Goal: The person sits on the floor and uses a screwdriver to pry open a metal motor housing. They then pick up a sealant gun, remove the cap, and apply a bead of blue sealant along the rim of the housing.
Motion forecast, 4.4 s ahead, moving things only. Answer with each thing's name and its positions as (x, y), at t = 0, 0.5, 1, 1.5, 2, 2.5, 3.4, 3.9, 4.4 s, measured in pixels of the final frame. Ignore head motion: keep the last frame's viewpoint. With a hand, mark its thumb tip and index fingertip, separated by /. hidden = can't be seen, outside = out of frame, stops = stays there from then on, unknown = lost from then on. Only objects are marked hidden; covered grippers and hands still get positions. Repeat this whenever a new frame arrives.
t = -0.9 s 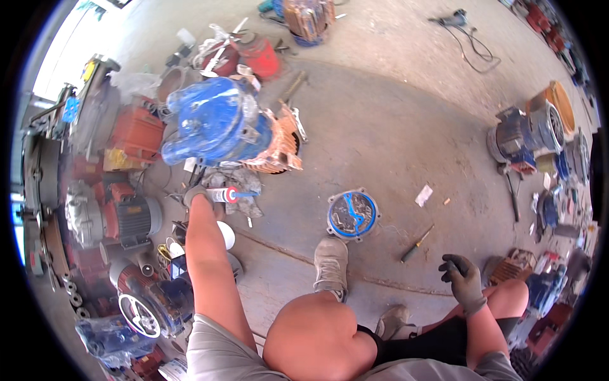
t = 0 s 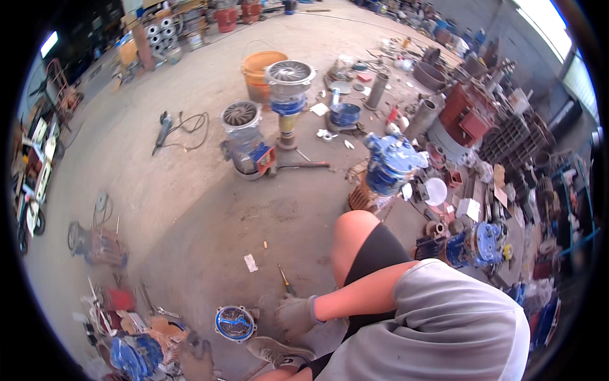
left hand: (211, 347)/(200, 337) (247, 343)/(229, 315) (244, 357)/(212, 343) (268, 370)/(229, 357) (298, 367)/(276, 355) (280, 347)/(257, 345) (256, 353)/(232, 351) (265, 297)/(249, 272) (250, 246)/(242, 223)
right hand: (289, 335)/(281, 324) (282, 354)/(275, 347) (298, 370)/(288, 368) (310, 369)/(301, 370) (297, 369)/(281, 372) (272, 340)/(259, 342) (222, 340)/(200, 323) (232, 252)/(228, 232) (217, 255)/(223, 224)

